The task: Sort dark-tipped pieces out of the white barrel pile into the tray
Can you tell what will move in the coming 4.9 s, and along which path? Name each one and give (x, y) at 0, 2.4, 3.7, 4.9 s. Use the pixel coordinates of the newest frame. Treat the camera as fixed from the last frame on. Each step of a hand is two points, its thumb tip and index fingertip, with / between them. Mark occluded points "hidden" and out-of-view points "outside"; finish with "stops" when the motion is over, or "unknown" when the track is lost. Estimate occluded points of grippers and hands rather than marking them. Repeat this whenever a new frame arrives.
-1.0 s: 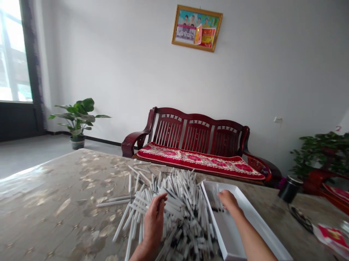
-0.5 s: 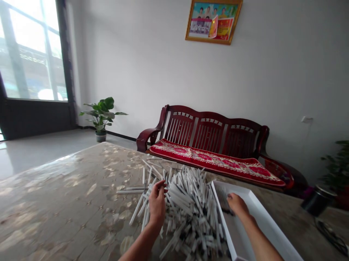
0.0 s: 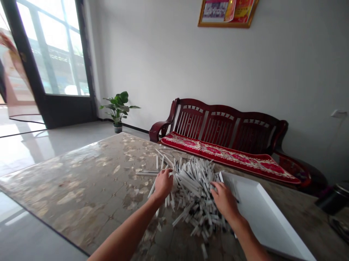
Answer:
pile of white pen barrels: (188, 190) (178, 182) (172, 176) (170, 192)
left hand: (171, 176)/(172, 170) (182, 167)/(183, 168) (180, 156)/(180, 153) (164, 167)/(168, 162)
right hand: (212, 189)/(209, 184) (187, 161)/(185, 160) (191, 167)/(189, 167) (191, 173)/(189, 170)

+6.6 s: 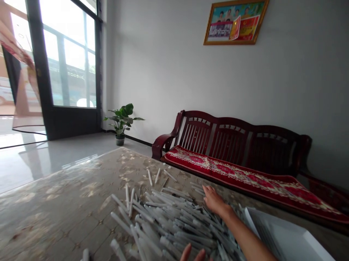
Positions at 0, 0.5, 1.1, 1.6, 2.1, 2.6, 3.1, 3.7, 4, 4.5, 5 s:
white shallow tray: (285, 239) (285, 239) (285, 239) (285, 239) (285, 239) (285, 239) (285, 239) outside outside outside outside
pile of white pen barrels: (177, 225) (178, 241) (180, 250) (191, 255) outside (193, 260) stops
right hand: (206, 197)/(202, 188) (205, 203)/(206, 198) (163, 200)/(162, 198) outside outside outside outside outside outside outside/(264, 257) outside/(256, 250)

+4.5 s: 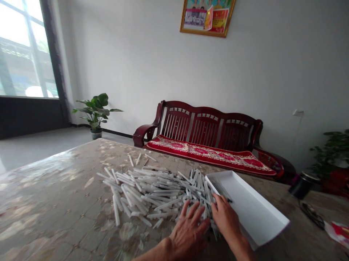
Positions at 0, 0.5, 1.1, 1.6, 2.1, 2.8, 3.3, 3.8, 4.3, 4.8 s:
left hand: (209, 246)/(210, 222) (200, 222)/(199, 235) (184, 185)/(184, 182) (186, 184)/(186, 187) (183, 183)/(181, 184) (180, 179)/(178, 183) (182, 181)/(180, 184) (186, 183)/(185, 186) (187, 187)/(186, 188) (185, 180)/(184, 181)
right hand: (215, 203)/(212, 196) (212, 204)/(208, 194) (223, 197)/(220, 192) (200, 199)/(199, 195) (210, 202)/(209, 209) (222, 198)/(221, 206) (220, 199)/(219, 207) (213, 200)/(211, 204) (207, 213)/(208, 215) (213, 237)/(204, 237)

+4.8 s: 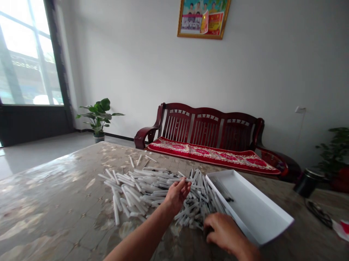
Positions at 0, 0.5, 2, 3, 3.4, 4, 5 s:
translucent white pen barrel: (184, 181) (192, 184) (193, 187) (195, 189) stops
left hand: (184, 179)/(183, 180) (187, 184)/(186, 183) (191, 187)/(188, 187) (193, 185)/(191, 189) (193, 185)/(192, 190) (194, 186)/(192, 191) (197, 189)/(195, 189)
right hand: (213, 235)/(204, 236) (203, 185)/(204, 187) (201, 188)/(199, 189) (202, 189)/(200, 196) (202, 190)/(199, 196) (201, 192)/(198, 198) (204, 186)/(203, 202)

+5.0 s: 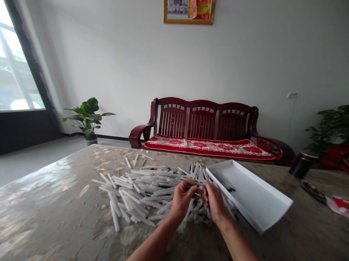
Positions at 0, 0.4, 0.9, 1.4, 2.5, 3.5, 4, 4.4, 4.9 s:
translucent white pen barrel: (196, 185) (191, 196) (183, 181) (182, 181) (190, 181) (191, 184) stops
left hand: (198, 185)/(196, 183) (197, 185)/(197, 196) (184, 176)/(183, 178) (183, 176)/(182, 178) (186, 178)/(184, 180) (189, 181)/(187, 184) (189, 180)/(187, 183) (188, 179)/(185, 186) (190, 180)/(188, 183)
right hand: (206, 180)/(206, 196) (205, 180)/(203, 191) (198, 196)/(189, 195) (196, 196)/(191, 195) (203, 187)/(198, 183) (202, 189)/(197, 185) (200, 190)/(195, 186) (199, 190)/(195, 186) (198, 191)/(194, 189)

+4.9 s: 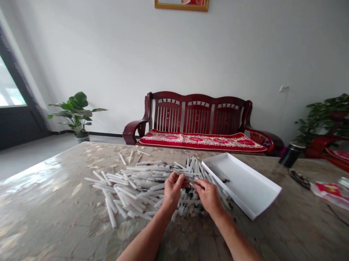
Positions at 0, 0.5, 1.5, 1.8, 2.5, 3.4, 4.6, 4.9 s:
translucent white pen barrel: (187, 179) (190, 180) (219, 169) (224, 165) (222, 172) hidden hidden hidden
left hand: (186, 174)/(184, 177) (187, 175)/(186, 177) (200, 197)/(202, 196) (200, 207)/(205, 205) (210, 228)/(212, 208) (203, 199)/(205, 201) (182, 177)/(184, 181) (182, 177)/(184, 180)
right hand: (194, 184)/(190, 183) (194, 184)/(195, 189) (221, 157)/(217, 160) (223, 164)/(224, 169) (219, 167)/(216, 166) (219, 190)/(213, 185) (220, 196)/(218, 199) (218, 195)/(219, 200)

